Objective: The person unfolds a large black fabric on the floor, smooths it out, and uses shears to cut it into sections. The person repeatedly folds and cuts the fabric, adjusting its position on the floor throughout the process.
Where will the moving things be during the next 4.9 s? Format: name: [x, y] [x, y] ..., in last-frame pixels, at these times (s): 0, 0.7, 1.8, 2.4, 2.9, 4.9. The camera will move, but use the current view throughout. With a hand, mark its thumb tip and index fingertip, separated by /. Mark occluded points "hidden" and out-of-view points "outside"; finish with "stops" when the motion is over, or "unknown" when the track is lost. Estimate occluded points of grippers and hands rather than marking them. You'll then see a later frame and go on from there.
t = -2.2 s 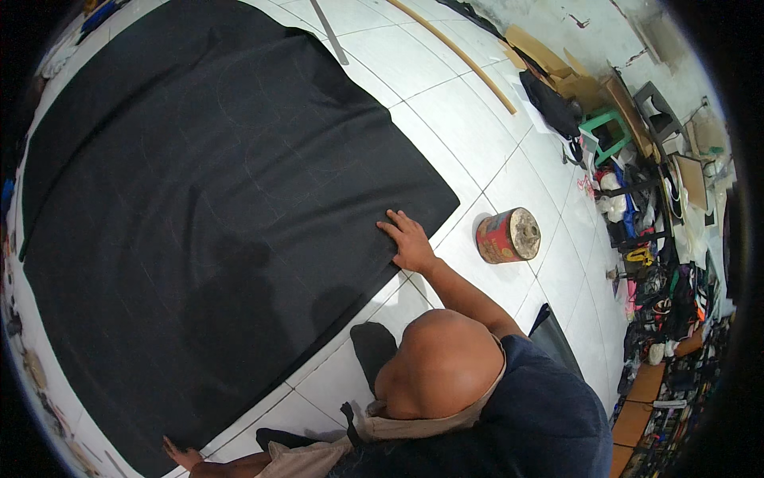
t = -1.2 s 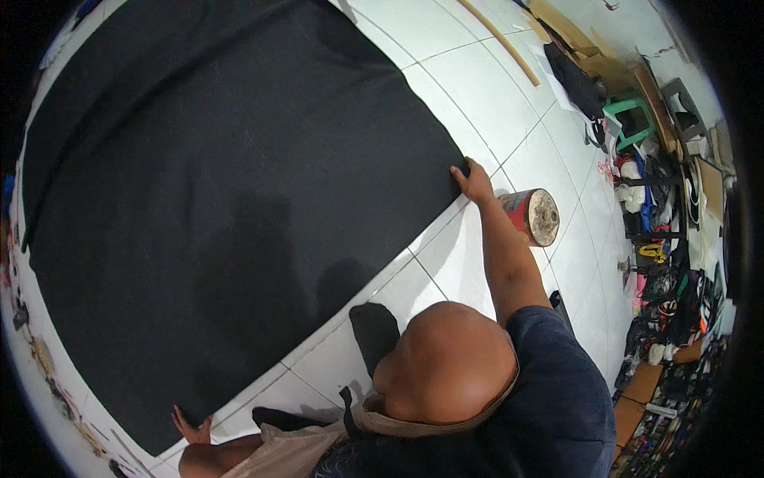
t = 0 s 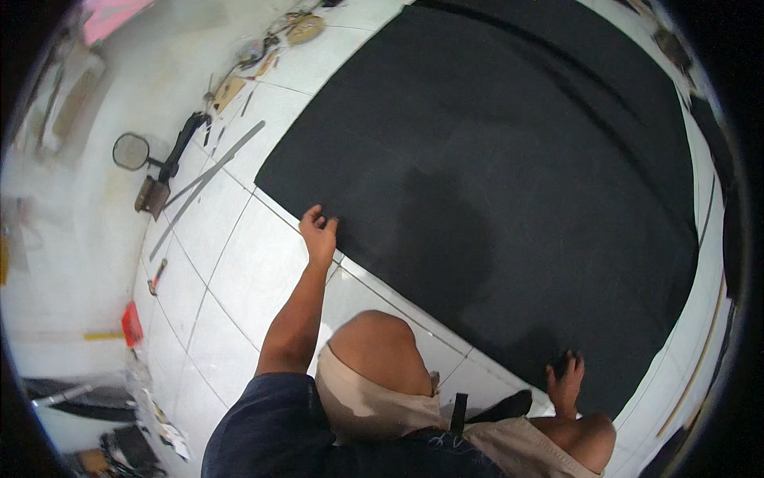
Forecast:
large black fabric: [507, 179] [492, 140] [508, 189] [573, 211] [599, 218] [564, 113]
rusty red tin can: [584, 471] [584, 471] [584, 471] [584, 471] [584, 471] [569, 358]
left hand: [337, 220]/[316, 207] [310, 208]/[311, 214] [359, 204]/[346, 180] [404, 268]/[419, 238] [399, 298]/[429, 269] [410, 309]/[434, 280]
right hand: [551, 371]/[572, 353] [558, 368]/[580, 352] [555, 361]/[579, 344] [545, 359]/[570, 339] [581, 370]/[601, 376] [583, 376]/[593, 378]

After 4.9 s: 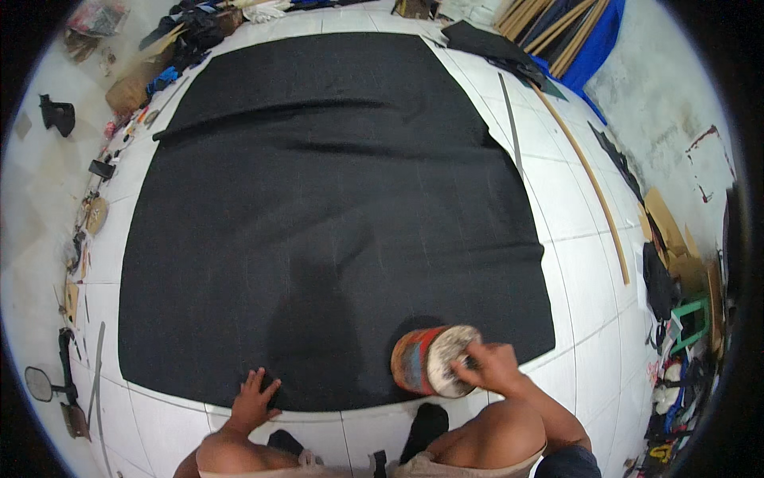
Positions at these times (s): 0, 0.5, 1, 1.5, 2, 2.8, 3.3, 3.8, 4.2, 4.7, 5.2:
large black fabric: [328, 197] [328, 197] [328, 197] [328, 197] [328, 197] [328, 197] [328, 197] [328, 197] [362, 63] [351, 69] [355, 81]
rusty red tin can: [434, 361] [415, 364] [416, 351] stops
left hand: [280, 416]/[279, 383] [280, 389]/[268, 364] [231, 439]/[223, 423] [619, 318]/[582, 331] [593, 133]/[573, 134] [546, 84]/[544, 95] [508, 3]/[502, 7] [499, 23]/[497, 28] [470, 35]/[463, 39] [454, 25]/[447, 31] [451, 36]/[444, 42]
right hand: [457, 367]/[473, 357] [437, 407]/[447, 378] outside [699, 332]/[695, 334] [686, 281]/[682, 287] [566, 32]/[564, 33] outside [472, 16]/[472, 22] [393, 43]/[388, 39] [389, 38]/[388, 38] [386, 37]/[387, 37]

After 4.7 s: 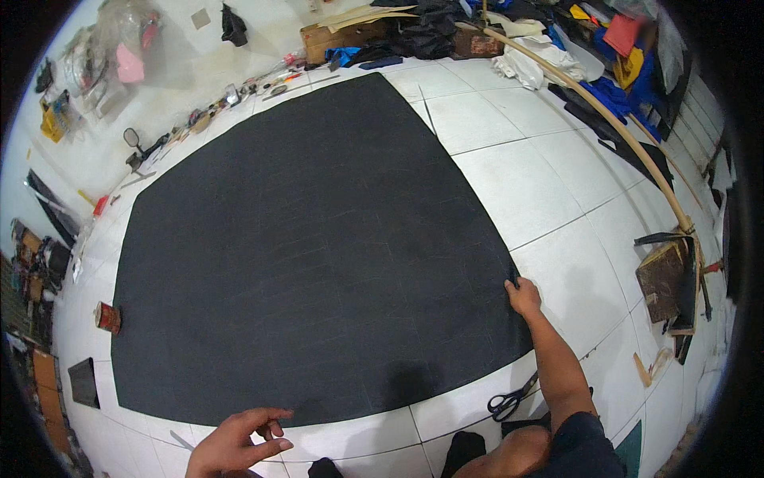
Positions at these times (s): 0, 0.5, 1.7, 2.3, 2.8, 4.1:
large black fabric: [304, 251] [296, 266] [273, 308] [279, 294] [284, 309] [275, 269]
left hand: [287, 440]/[284, 416] [189, 388]/[185, 372] [304, 430]/[298, 416] [296, 426]/[296, 420] [292, 425]/[286, 421] [298, 426]/[294, 421]
right hand: [506, 280]/[518, 276] [510, 272]/[524, 273] [562, 243]/[556, 242] [541, 309]/[541, 312] [542, 295]/[540, 300] [528, 322]/[535, 318]

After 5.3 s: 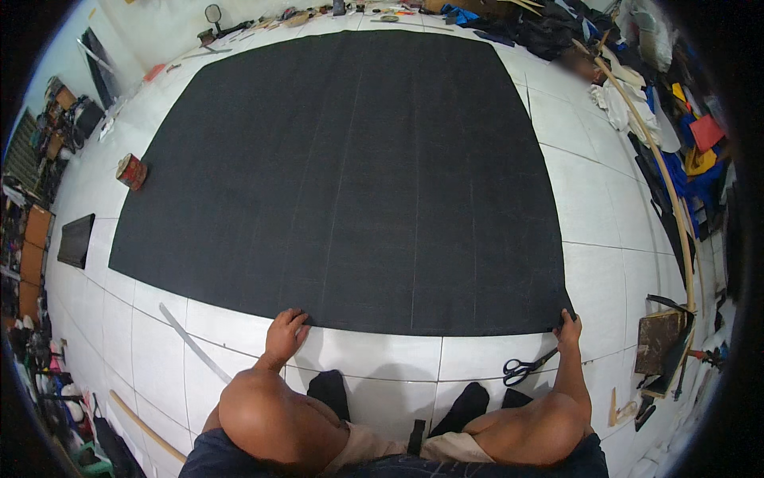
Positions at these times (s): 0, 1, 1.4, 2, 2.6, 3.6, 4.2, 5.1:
large black fabric: [352, 173] [346, 189] [347, 192] [348, 197] [343, 200] [350, 199] [332, 201] [231, 156]
left hand: [307, 327]/[305, 316] [304, 318]/[304, 312] [304, 319]/[303, 313] [311, 327]/[314, 312] [318, 332]/[325, 314] [317, 330]/[324, 313] [316, 336]/[326, 315] [341, 346]/[336, 331]
right hand: [565, 308]/[564, 311] [598, 237]/[594, 236] [590, 261]/[586, 261] [588, 260]/[583, 260] [588, 259]/[582, 259] [593, 257]/[586, 258] [590, 237]/[585, 238] [125, 159]/[133, 158]

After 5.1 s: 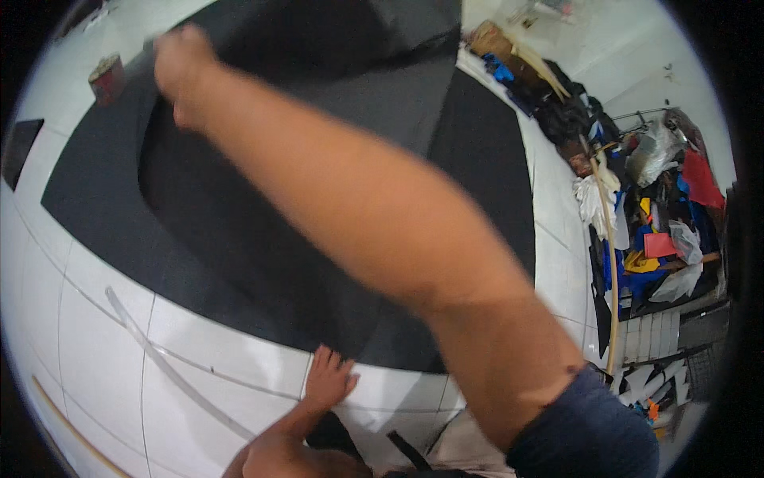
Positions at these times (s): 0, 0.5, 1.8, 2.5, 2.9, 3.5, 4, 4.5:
large black fabric: [316, 131] [388, 169] [389, 257] [386, 264] [387, 270] [392, 263] [382, 253] [385, 252]
black-handled shears: [504, 399] [504, 399] [498, 398] [395, 413] [356, 410] [356, 388] stops
left hand: [355, 378]/[349, 361] [357, 382]/[355, 364] [375, 367]/[392, 351] [411, 350]/[420, 347] [419, 347]/[428, 342] [404, 335]/[411, 328] [359, 361]/[363, 353] [358, 359]/[363, 354]
right hand: [157, 46]/[162, 53] [127, 163]/[126, 165] [480, 401]/[481, 408] [384, 430]/[384, 435] [350, 432]/[354, 434] [347, 404]/[345, 414] [348, 406]/[348, 419] [349, 414]/[345, 423]

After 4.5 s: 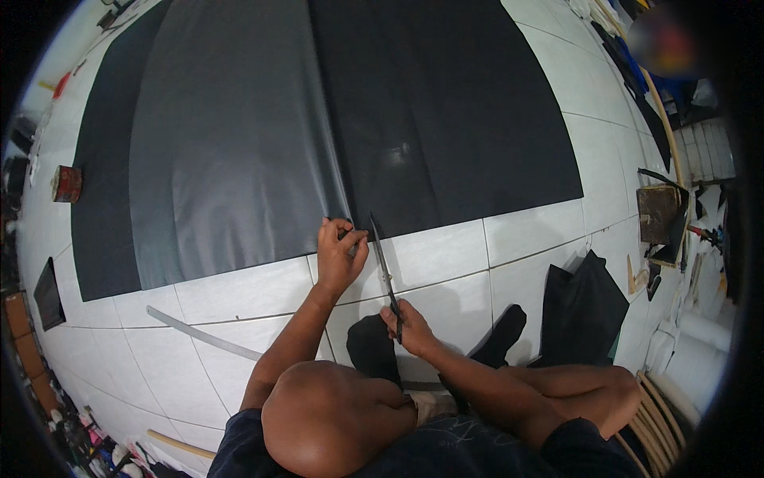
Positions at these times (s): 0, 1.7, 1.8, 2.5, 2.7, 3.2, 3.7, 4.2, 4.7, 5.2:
black-handled shears: [387, 278] [368, 215] [369, 213] [342, 80] [335, 50] [332, 39] [338, 66] outside outside outside
left hand: [362, 242]/[364, 234] [373, 263]/[374, 237] [373, 263]/[373, 239] [382, 267]/[380, 240] [381, 273]/[380, 245] [302, 92]/[285, 81] [304, 115]/[288, 104] [305, 120]/[287, 108] [282, 74]/[269, 77] outside
right hand: [381, 308]/[388, 319] [360, 241]/[367, 258] [360, 238]/[366, 255] [331, 98]/[343, 126] [324, 66]/[336, 91] [325, 69]/[337, 89] [331, 90]/[340, 105] [316, 20]/[328, 33] outside/[322, 4] outside/[325, 8]

